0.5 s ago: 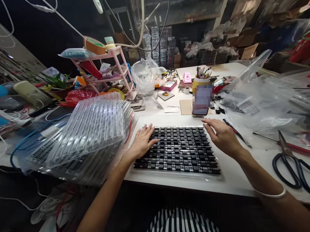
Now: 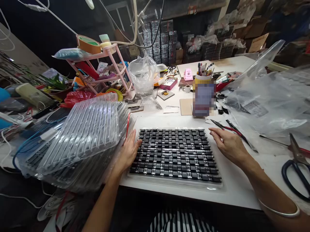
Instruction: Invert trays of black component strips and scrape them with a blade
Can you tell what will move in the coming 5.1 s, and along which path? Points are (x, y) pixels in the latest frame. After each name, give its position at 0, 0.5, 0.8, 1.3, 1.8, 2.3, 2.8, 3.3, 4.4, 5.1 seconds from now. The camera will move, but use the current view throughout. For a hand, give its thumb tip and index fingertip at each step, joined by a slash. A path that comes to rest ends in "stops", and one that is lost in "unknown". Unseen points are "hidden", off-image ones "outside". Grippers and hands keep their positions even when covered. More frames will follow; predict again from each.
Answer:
left hand: (141, 139)/(136, 130) (136, 140)/(135, 133) (156, 147)/(153, 134) (158, 140)/(154, 128) (162, 156)/(159, 137) (144, 154)/(136, 142) (155, 154)/(147, 138) (171, 168)/(163, 143) (187, 175)/(181, 145) (190, 183)/(188, 154)
right hand: (212, 133)/(208, 130) (206, 136)/(204, 130) (209, 134)/(206, 131) (209, 134)/(205, 130) (209, 133)/(205, 131) (210, 133)/(207, 130) (209, 134)/(206, 130) (210, 134)/(206, 130) (208, 132)/(207, 123) (221, 130)/(214, 128)

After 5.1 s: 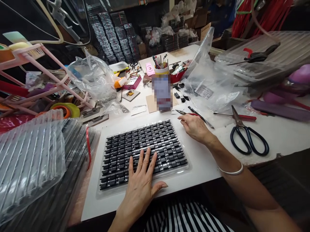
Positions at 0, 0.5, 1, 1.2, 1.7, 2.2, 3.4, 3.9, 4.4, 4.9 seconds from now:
blade with orange-brown handle: (212, 138) (212, 138) (212, 138) (212, 138) (205, 131) (210, 133) (180, 147) (192, 143) (175, 133) (170, 133)
left hand: (165, 182)/(157, 154) (219, 225)/(215, 189) unknown
right hand: (183, 120)/(178, 119) (208, 146)/(195, 134) (163, 204)/(152, 203) (172, 172)/(165, 170) (204, 136)/(202, 132) (209, 137)/(211, 137) (180, 151)/(175, 146) (191, 144)/(191, 144) (169, 139)/(175, 118) (164, 140)/(165, 124)

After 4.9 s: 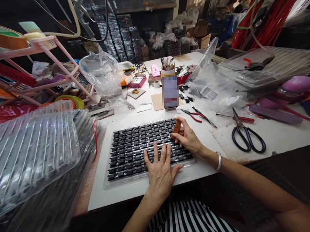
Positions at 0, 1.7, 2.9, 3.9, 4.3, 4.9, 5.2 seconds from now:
blade with orange-brown handle: (176, 130) (201, 138) (109, 145) stops
left hand: (180, 163)/(171, 145) (126, 178)/(110, 162) (131, 169)/(123, 154) (130, 169)/(123, 155) stops
right hand: (173, 134)/(174, 119) (196, 139)/(205, 124) (114, 143)/(118, 132) (117, 141)/(114, 130) (117, 143)/(115, 133) stops

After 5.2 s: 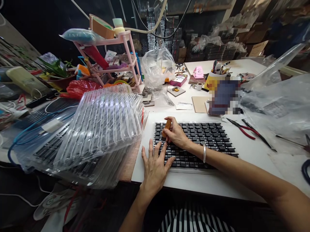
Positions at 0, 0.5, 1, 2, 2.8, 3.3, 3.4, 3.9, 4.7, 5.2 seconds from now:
blade with orange-brown handle: (167, 129) (166, 129) (166, 129) (265, 154) (268, 156) (274, 158) (277, 158) (244, 166) (259, 167) (257, 164)
left hand: (171, 156)/(166, 143) (171, 156)/(166, 143) (170, 156)/(167, 143) (164, 164)/(156, 144) (177, 142)/(171, 130) (165, 157)/(154, 141) (166, 158)/(155, 140) (167, 166)/(154, 144) (165, 164)/(150, 145) (165, 164)/(153, 147)
right hand: (165, 130)/(165, 120) (165, 130)/(165, 120) (166, 131)/(163, 120) (260, 153)/(271, 143) (265, 156)/(272, 144) (269, 159)/(278, 150) (267, 161)/(273, 156) (241, 166)/(237, 158) (249, 166)/(249, 157) (248, 163)/(251, 153)

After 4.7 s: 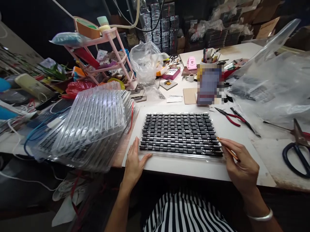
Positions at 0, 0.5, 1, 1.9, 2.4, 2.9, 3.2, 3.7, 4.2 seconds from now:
blade with orange-brown handle: (229, 150) (229, 148) (229, 147) (238, 142) (244, 134) (224, 117) (227, 115) stops
left hand: (150, 152)/(137, 137) (150, 152)/(140, 138) (149, 152)/(138, 138) (146, 139)/(137, 127) (145, 126)/(141, 120) (142, 119)/(143, 117) (133, 117)/(138, 115) stops
right hand: (222, 150)/(220, 141) (222, 148)/(224, 138) (223, 148)/(232, 136) (237, 138)/(242, 131) (242, 130)/(245, 122) (221, 114)/(229, 113) (224, 112)/(232, 111) (229, 111)/(235, 110) (227, 111)/(233, 110)

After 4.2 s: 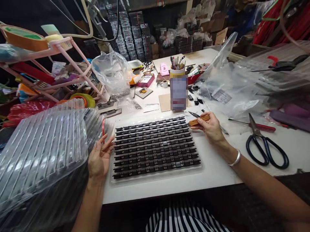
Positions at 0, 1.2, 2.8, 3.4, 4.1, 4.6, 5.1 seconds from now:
left hand: (99, 140)/(107, 135) (164, 175)/(156, 152) (164, 184)/(165, 172) (135, 189)/(136, 178) (114, 191)/(111, 180) (126, 188)/(115, 172) (121, 184)/(114, 168)
right hand: (197, 118)/(202, 116) (199, 118)/(202, 109) (200, 119)/(200, 110) (199, 119)/(201, 110) (198, 120)/(201, 110) (194, 124)/(194, 116) (195, 124)/(194, 115)

